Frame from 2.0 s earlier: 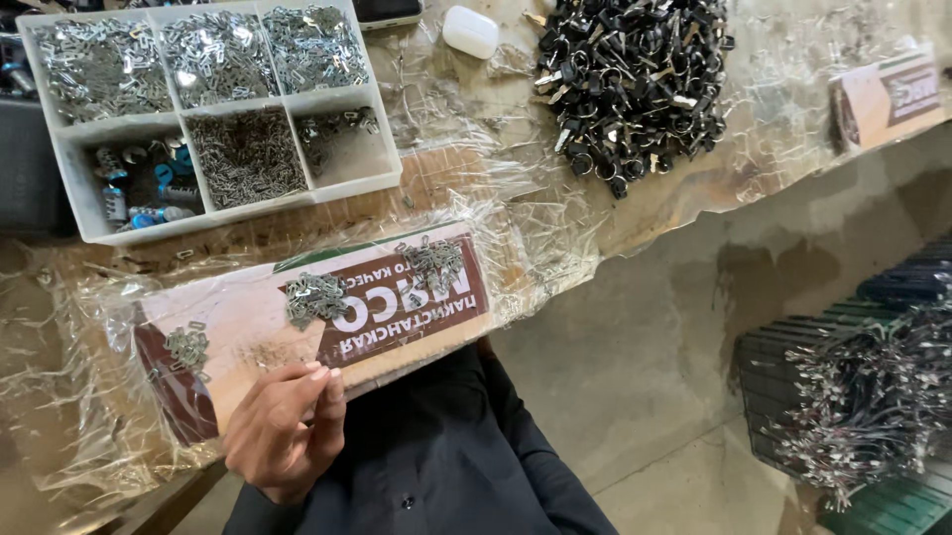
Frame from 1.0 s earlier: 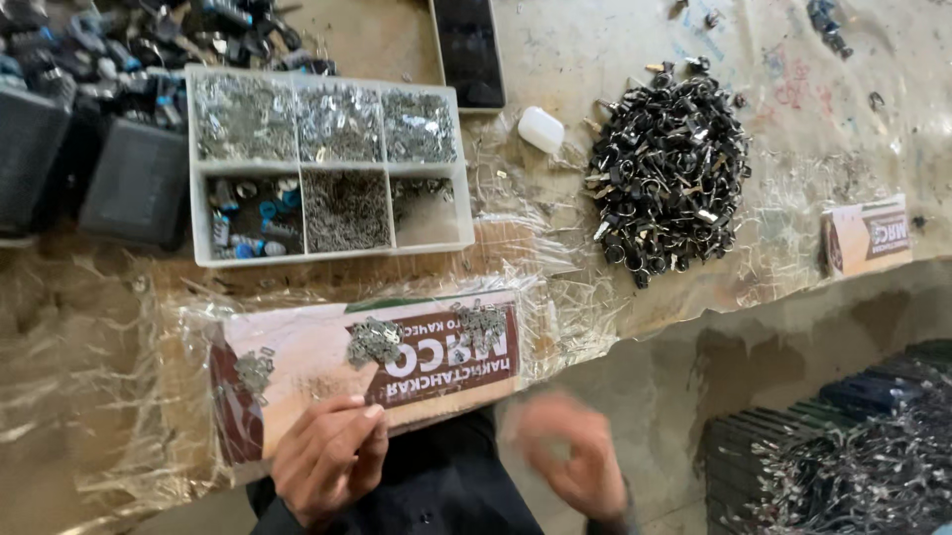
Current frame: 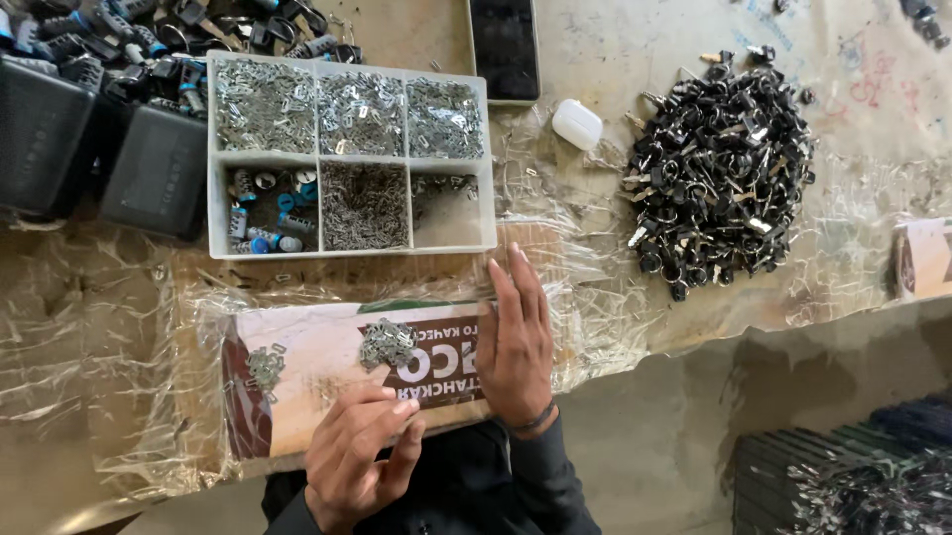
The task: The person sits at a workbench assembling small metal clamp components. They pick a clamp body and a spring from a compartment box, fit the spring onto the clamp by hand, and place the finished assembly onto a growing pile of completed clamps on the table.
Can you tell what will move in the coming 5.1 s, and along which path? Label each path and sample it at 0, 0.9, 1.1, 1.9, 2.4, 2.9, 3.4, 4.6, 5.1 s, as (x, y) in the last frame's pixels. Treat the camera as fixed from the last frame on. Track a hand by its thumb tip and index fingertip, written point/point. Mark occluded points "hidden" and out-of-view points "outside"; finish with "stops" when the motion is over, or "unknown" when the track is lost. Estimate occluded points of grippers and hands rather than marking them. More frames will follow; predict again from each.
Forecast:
black-headed keys on a ring: hidden hidden hidden hidden hidden (683, 250) hidden hidden (616, 271)
left hand: (418, 416)/(403, 406) (423, 422)/(410, 405) (423, 423)/(412, 408) (416, 422)/(401, 411) (416, 413)/(402, 403) (418, 413)/(409, 400) (417, 410)/(408, 399) (447, 516)/(463, 507) (446, 489)/(427, 491)
right hand: (488, 305)/(496, 259) (519, 313)/(503, 288) (519, 337)/(501, 312) (491, 321)/(506, 300) (647, 187)/(655, 164) (697, 263)/(702, 267) (672, 217)/(681, 212) (714, 186)/(714, 183) (626, 242)/(636, 238)

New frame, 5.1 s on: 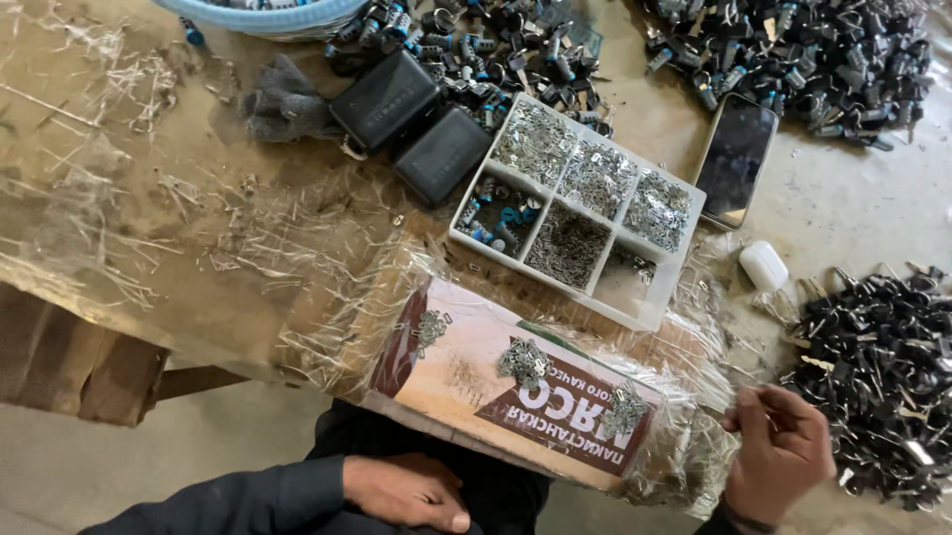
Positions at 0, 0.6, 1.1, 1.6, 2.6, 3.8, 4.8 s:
grey lock cylinder with blue cap: hidden hidden hidden hidden hidden (567, 344) (555, 246)
black-headed keys on a ring: (732, 416) (707, 374) (705, 372) (703, 374) hidden (721, 381) (721, 381)
left hand: (466, 530)/(441, 522) (432, 375)/(419, 287) (447, 365)/(446, 284) (407, 344)/(423, 317) (470, 257)/(469, 200) (555, 355)/(575, 331) (546, 266)/(561, 221)
right hand: (749, 395)/(761, 397) (714, 380)/(722, 374) (709, 376)/(718, 377) (710, 378)/(717, 377) (701, 367)/(716, 360) (574, 364)/(592, 343) (577, 240)/(583, 239)

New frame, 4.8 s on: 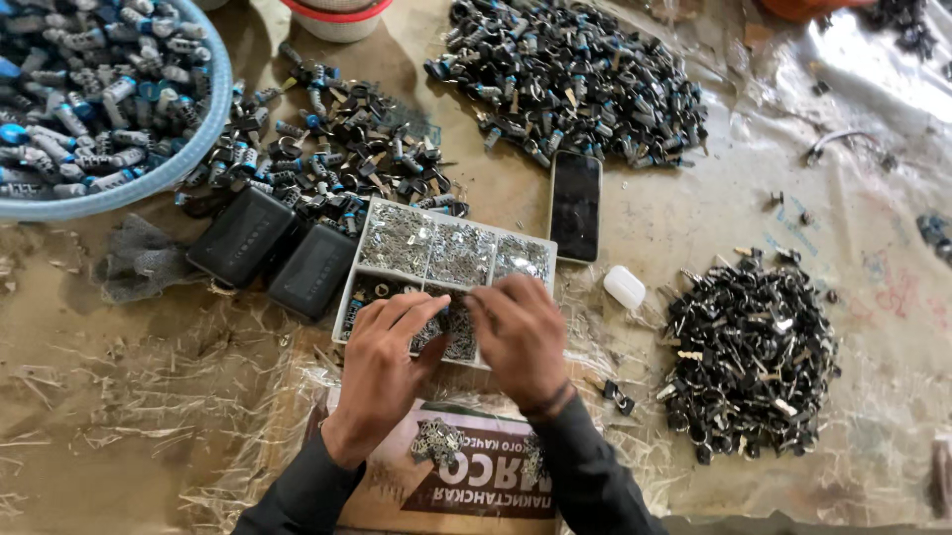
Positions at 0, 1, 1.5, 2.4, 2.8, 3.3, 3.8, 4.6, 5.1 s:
right hand: (467, 303)/(472, 301) (466, 324)/(468, 316) (464, 306)/(471, 301) (460, 327)/(462, 323) (470, 326)/(470, 323) (476, 324)/(476, 314) (481, 324)/(487, 292) (478, 306)/(486, 303) (473, 320)/(472, 316)

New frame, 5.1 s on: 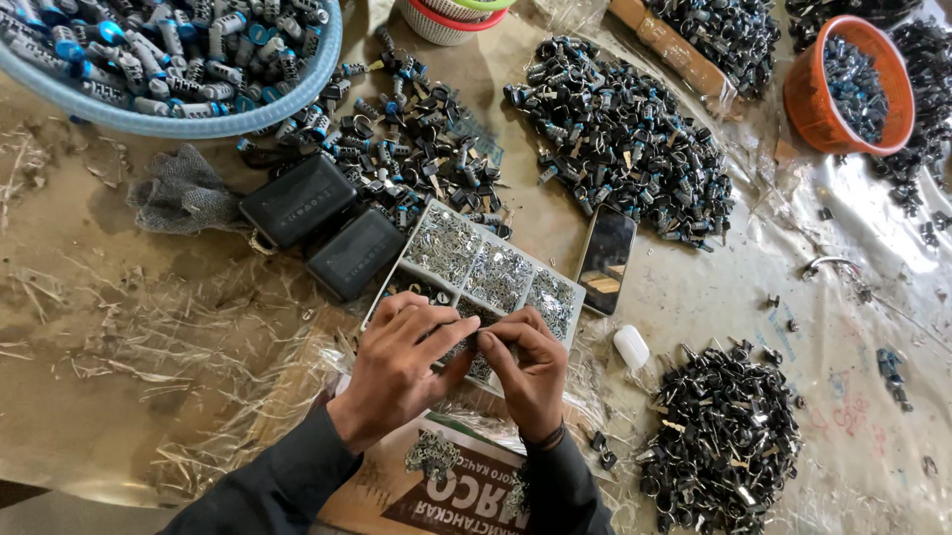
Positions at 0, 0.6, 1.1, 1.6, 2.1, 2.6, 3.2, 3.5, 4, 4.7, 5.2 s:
grey lock cylinder with blue cap: (472, 340) (467, 335) (470, 337) (474, 343) (470, 334) (470, 336) (475, 340) (475, 336) (474, 335) (476, 348) (442, 368)
left hand: (465, 352)/(472, 319) (464, 348)/(464, 316) (464, 351)/(468, 318) (467, 354)/(474, 325) (465, 349)/(470, 316) (467, 348)/(467, 315) (470, 351)/(475, 318) (472, 350)/(472, 316) (470, 350)/(470, 317) (470, 363)/(473, 330) (442, 394)/(432, 352)
right hand: (485, 340)/(483, 336) (487, 321)/(496, 318) (485, 339)/(481, 335) (482, 342)/(488, 332) (490, 329)/(496, 317) (489, 338)/(484, 332) (497, 331)/(505, 323) (488, 325)/(494, 318) (497, 343)/(501, 327) (508, 361)/(518, 336) unknown

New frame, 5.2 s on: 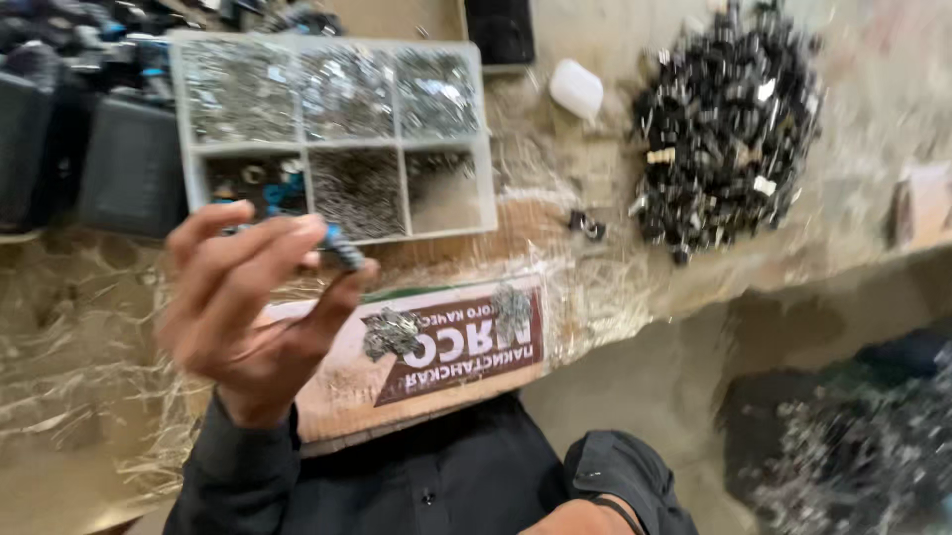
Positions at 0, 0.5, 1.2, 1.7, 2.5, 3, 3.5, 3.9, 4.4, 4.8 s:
grey lock cylinder with blue cap: (341, 248) (431, 443) (448, 433) (474, 418) (463, 408) (453, 412) (461, 416) (464, 418) (467, 414) (461, 406)
left hand: (362, 273)/(312, 238) (434, 452)/(407, 433) (455, 445)/(438, 418) (471, 436)/(467, 399) (462, 424)/(463, 388) (457, 431)/(450, 392) (464, 432)/(458, 393) (466, 434)/(460, 397) (463, 429)/(460, 392) (461, 423)/(459, 389)

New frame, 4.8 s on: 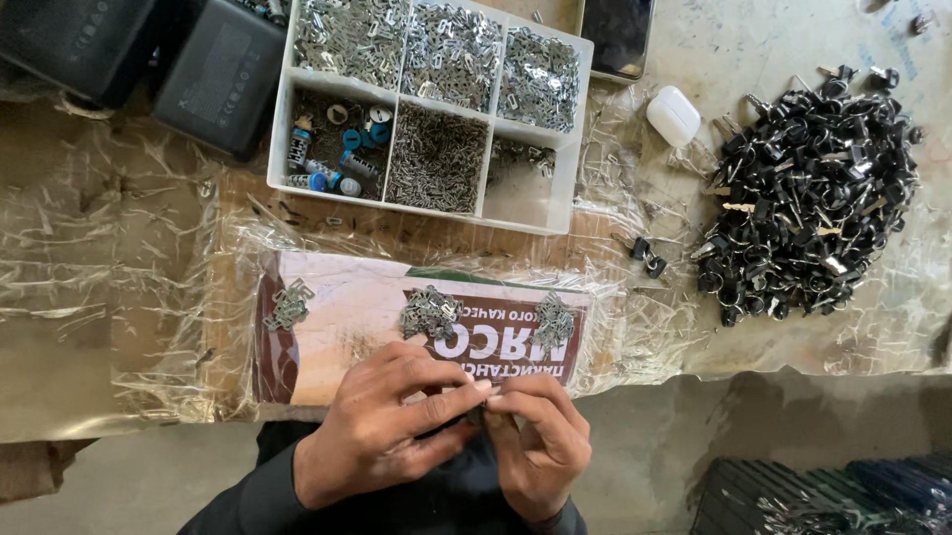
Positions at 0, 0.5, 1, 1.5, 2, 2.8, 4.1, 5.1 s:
grey lock cylinder with blue cap: (476, 410) (425, 404) (432, 404) (459, 406) (460, 401) (471, 415) (476, 410) (250, 384)
left hand: (469, 428)/(481, 392) (430, 419)/(424, 380) (436, 419)/(431, 379) (454, 427)/(455, 381) (452, 415)/(460, 382) (464, 432)/(470, 391) (467, 430)/(472, 384) (274, 390)/(226, 367)
right hand: (488, 410)/(497, 400) (455, 392)/(477, 352) (464, 416)/(461, 403) (480, 413)/(498, 406) (473, 409)/(478, 399) (480, 398)/(522, 356) (486, 407)/(494, 402) (343, 389)/(361, 316)

